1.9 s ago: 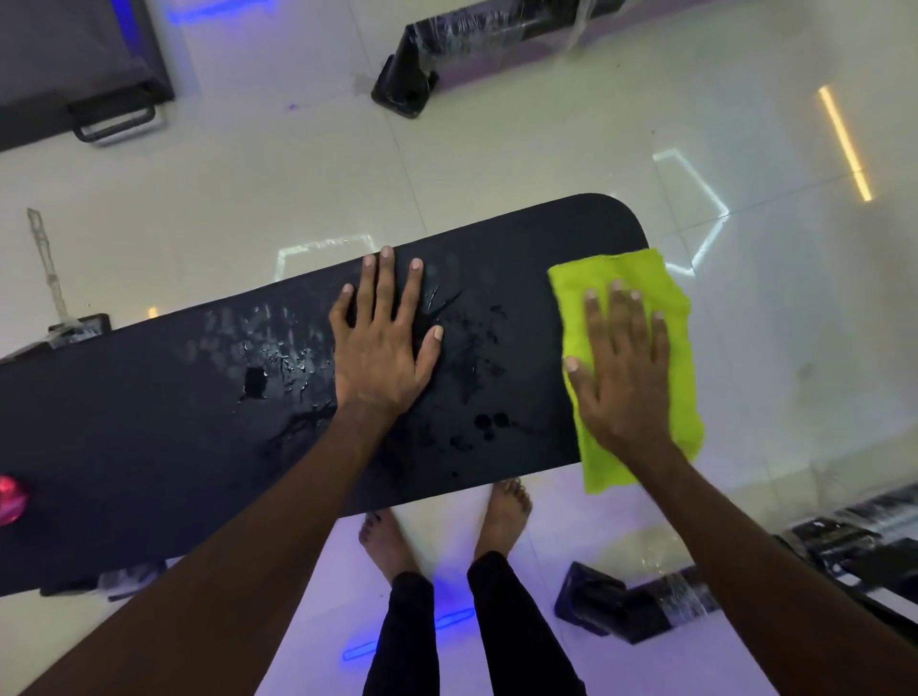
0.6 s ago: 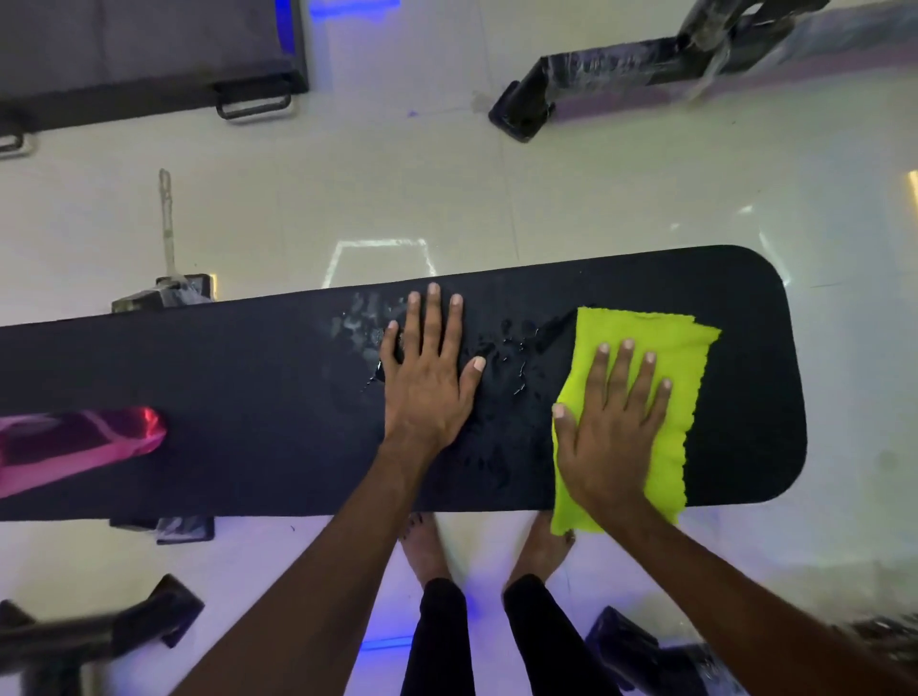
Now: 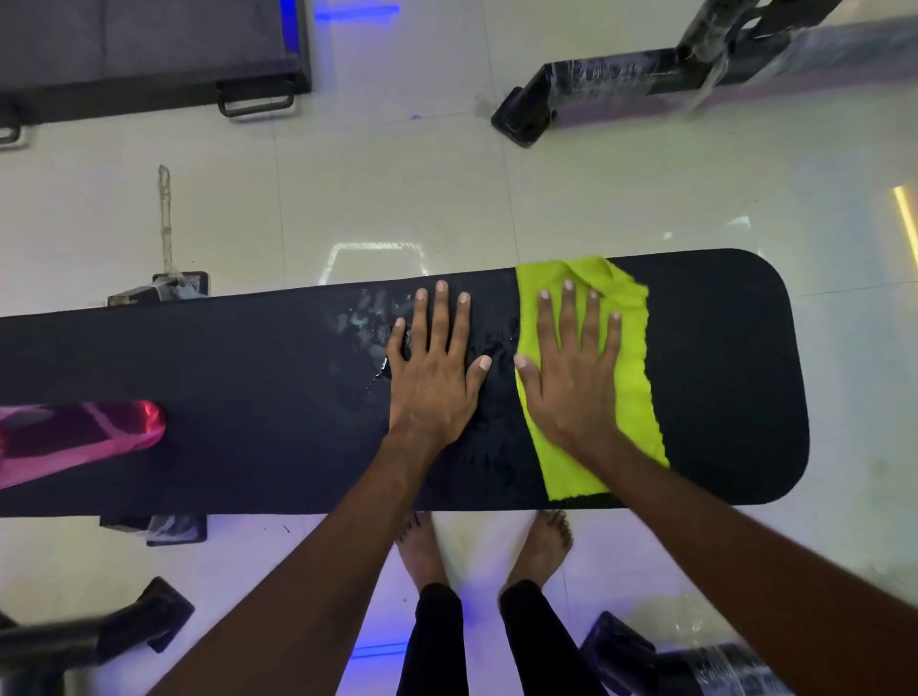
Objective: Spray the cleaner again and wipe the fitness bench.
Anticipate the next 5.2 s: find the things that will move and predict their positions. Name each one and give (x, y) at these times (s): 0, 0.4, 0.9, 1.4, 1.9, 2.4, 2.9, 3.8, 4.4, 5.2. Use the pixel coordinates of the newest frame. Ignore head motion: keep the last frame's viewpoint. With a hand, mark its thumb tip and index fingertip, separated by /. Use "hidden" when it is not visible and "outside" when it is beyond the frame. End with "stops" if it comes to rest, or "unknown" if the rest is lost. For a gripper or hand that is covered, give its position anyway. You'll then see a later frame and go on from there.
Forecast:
neon yellow-green towel: (588, 377) (594, 382) (588, 373) (578, 383) (598, 423) (592, 444) (549, 448) (474, 389) (459, 401) (421, 373)
left hand: (481, 351)/(454, 296) (479, 351)/(454, 296) (481, 353)/(455, 297) (480, 351)/(455, 296) (478, 352)/(455, 296) (469, 364)/(450, 309) (440, 405)/(426, 350) (313, 409)/(279, 364) stops
right hand: (523, 350)/(552, 294) (538, 355)/(572, 304) (531, 359)/(571, 305) (537, 348)/(549, 291) (552, 397)/(583, 342) (546, 422)/(588, 367) (507, 440)/(548, 389) (430, 318)/(486, 276) (421, 352)/(468, 302) (368, 316)/(418, 268)

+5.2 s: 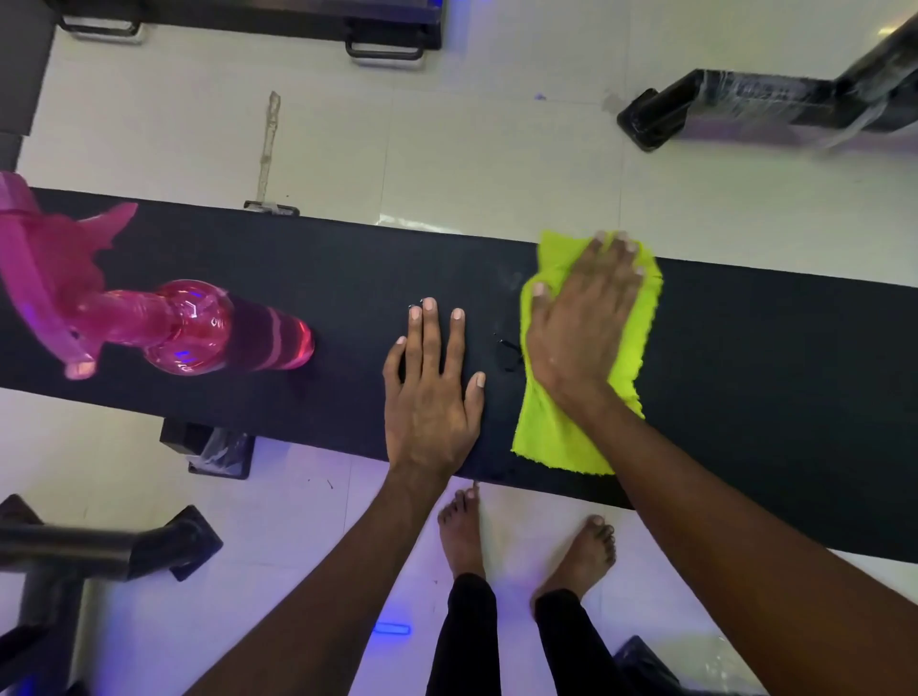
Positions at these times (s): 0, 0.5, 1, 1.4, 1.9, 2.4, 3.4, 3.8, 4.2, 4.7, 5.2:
neon yellow-green towel: (585, 353) (577, 357) (559, 350) (589, 385) (645, 425) (663, 448) (483, 388) (458, 385) (476, 403) (473, 403) (455, 379)
left hand: (469, 367)/(445, 313) (469, 369)/(445, 313) (448, 394)/(428, 337) (430, 411)/(398, 354) (430, 411)/(398, 354) (429, 411)/(397, 354) (386, 450)/(328, 401) (364, 454)/(325, 402) (340, 458)/(296, 406) (316, 458)/(291, 402) (322, 468)/(291, 408)
right hand: (546, 282)/(608, 243) (524, 295)/(567, 239) (503, 286)/(547, 229) (540, 353)/(570, 289) (603, 402)/(646, 349) (619, 435)/(654, 379) (412, 382)/(405, 315) (378, 359)/(393, 291) (409, 381)/(423, 312) (415, 380)/(431, 314) (406, 334)/(449, 274)

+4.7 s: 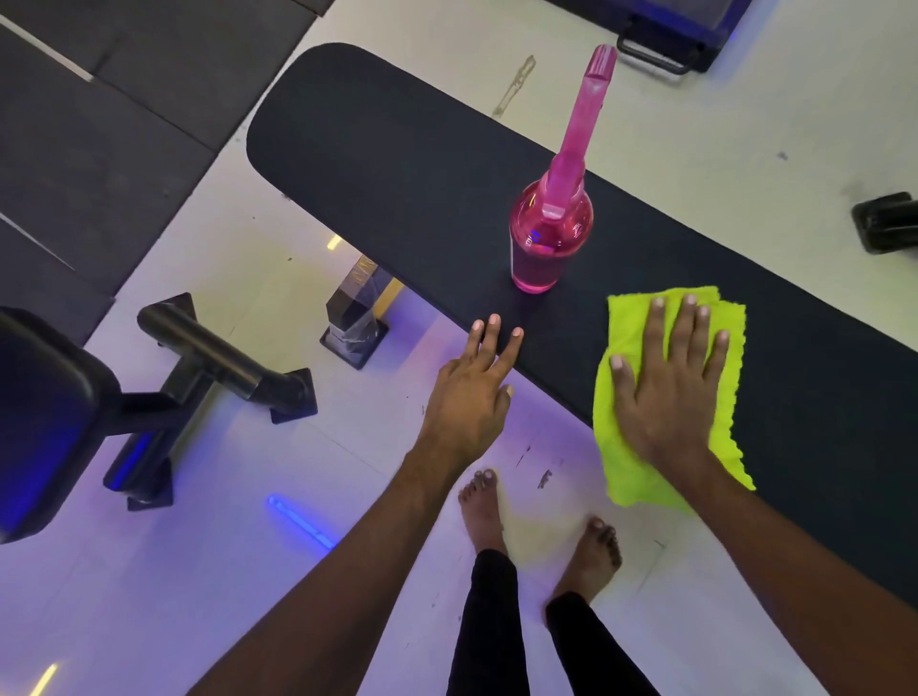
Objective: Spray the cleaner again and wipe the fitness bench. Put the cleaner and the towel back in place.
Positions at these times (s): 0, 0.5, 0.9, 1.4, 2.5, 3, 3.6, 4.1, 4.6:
neon yellow-green towel: (673, 396) (660, 369) (658, 377) (663, 358) (702, 359) (765, 378) (639, 385) (658, 315) (699, 168)
pink spray bottle: (552, 215) (552, 215) (552, 215) (552, 215) (552, 215) (552, 215) (552, 215) (567, 195) (251, 145)
left hand: (509, 375)/(512, 320) (509, 386)/(512, 326) (528, 382)/(523, 325) (555, 362)/(545, 331) (644, 337)/(636, 324) (688, 340)/(697, 299) (534, 305)/(513, 290) (593, 190)/(580, 98) (304, 71)/outside
right hand: (626, 352)/(670, 303) (638, 310)/(704, 276) (617, 352)/(668, 305) (694, 326)/(743, 285) (740, 368)/(778, 344) (825, 373)/(837, 384) (652, 370)/(652, 348) (670, 293)/(674, 276) (742, 128)/(734, 116)

